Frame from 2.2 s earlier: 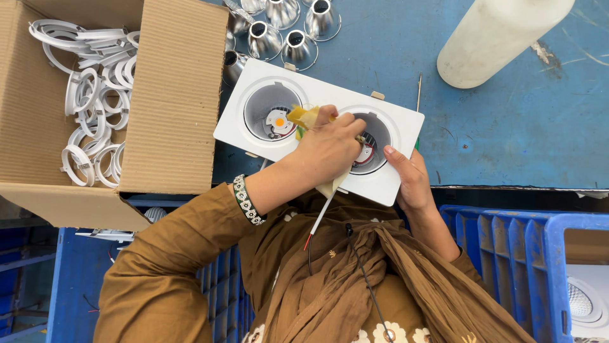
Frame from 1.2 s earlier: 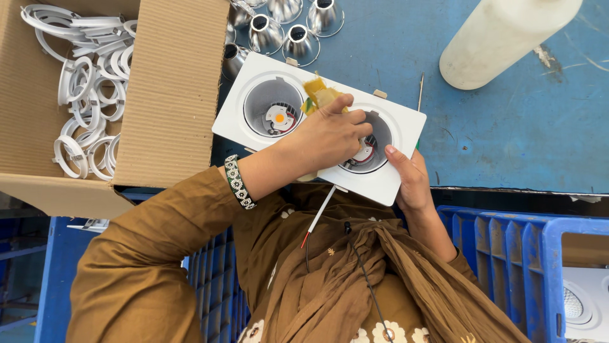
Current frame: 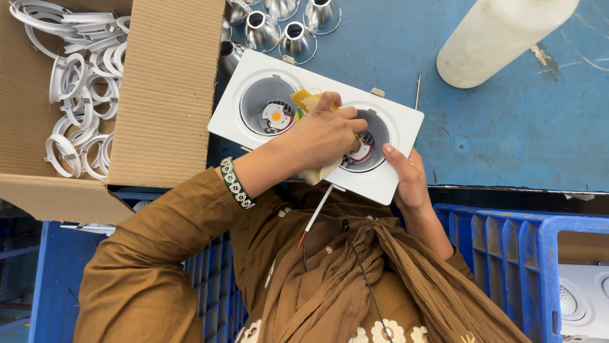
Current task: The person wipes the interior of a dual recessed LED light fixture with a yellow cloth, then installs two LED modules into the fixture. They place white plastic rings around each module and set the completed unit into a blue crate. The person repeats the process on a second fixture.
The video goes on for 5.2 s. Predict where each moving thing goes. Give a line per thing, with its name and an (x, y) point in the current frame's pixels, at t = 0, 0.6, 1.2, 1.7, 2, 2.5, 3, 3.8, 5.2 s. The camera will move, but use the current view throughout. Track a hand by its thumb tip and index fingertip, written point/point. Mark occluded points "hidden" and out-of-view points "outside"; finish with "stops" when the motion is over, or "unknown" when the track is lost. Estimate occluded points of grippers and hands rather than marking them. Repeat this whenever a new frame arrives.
white dual recessed LED fixture: (316, 127) (316, 126) (313, 126) (316, 128) (315, 127) (314, 127) (314, 126) (315, 125) (329, 147)
yellow cloth: (314, 133) (321, 159) (324, 162) (325, 162) (337, 165) (334, 170) (331, 170) (333, 167) (273, 151)
left hand: (346, 148)/(344, 154) (357, 143)/(358, 127) (350, 148)/(348, 148) (342, 138)/(346, 139) (357, 152)/(356, 151) (357, 144)/(359, 144) (349, 154)/(345, 156) (355, 143)/(350, 142) (272, 126)/(271, 127)
right hand: (389, 147)/(378, 132) (388, 146)/(375, 132) (387, 147)/(374, 136) (388, 148)/(376, 134) (388, 148)/(376, 136) (388, 148)/(376, 136) (388, 148)/(376, 137) (389, 147)/(377, 135) (395, 178)/(393, 154)

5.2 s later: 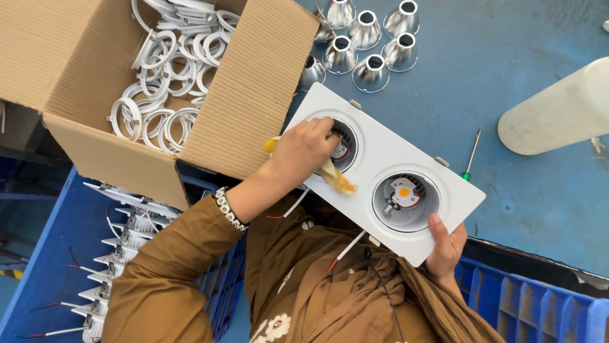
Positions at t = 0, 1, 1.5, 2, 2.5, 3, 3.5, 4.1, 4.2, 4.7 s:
yellow cloth: (324, 168) (327, 170) (332, 177) (330, 178) (325, 176) (327, 178) (336, 173) (329, 177) (329, 175) (338, 181)
left hand: (327, 145)/(326, 146) (322, 158)/(325, 150) (327, 168)/(326, 164) (332, 162)/(331, 157) (319, 160)/(318, 153) (315, 167)/(314, 163) (332, 158)/(334, 152) (328, 158)/(328, 156) (323, 158)/(321, 157) (333, 171)/(342, 165)

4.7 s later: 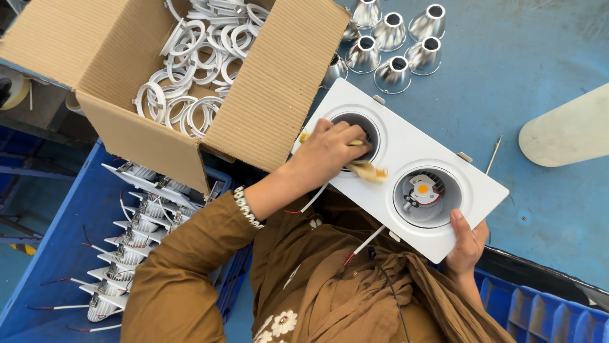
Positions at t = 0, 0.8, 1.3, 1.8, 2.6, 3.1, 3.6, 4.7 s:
yellow cloth: (358, 164) (360, 164) (359, 167) (361, 158) (357, 161) (352, 166) (338, 153) (318, 182)
left hand: (354, 154)/(362, 149) (357, 156)/(364, 149) (347, 158)/(348, 154) (347, 144)/(348, 140) (345, 156)/(350, 148) (347, 154)/(351, 145) (324, 145)/(331, 131) (315, 153)/(334, 142)

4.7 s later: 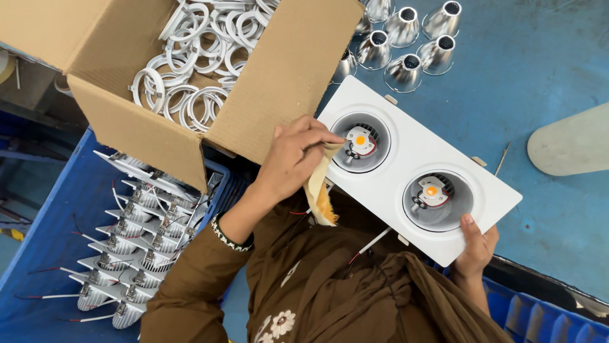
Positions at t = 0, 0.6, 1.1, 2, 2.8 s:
white dual recessed LED fixture: (404, 171) (409, 163) (423, 167) (413, 167) (404, 158)
yellow cloth: (321, 183) (295, 190) (307, 216) (195, 109) (190, 123)
left hand: (318, 154)/(338, 144) (275, 173)/(285, 161) (270, 212)/(280, 195) (162, 109)/(161, 89) (321, 76)/(333, 59)
right hand: (467, 219)/(463, 195) (473, 202)/(463, 182) (472, 200)/(463, 184) (480, 208)/(470, 190) (475, 199)/(467, 180)

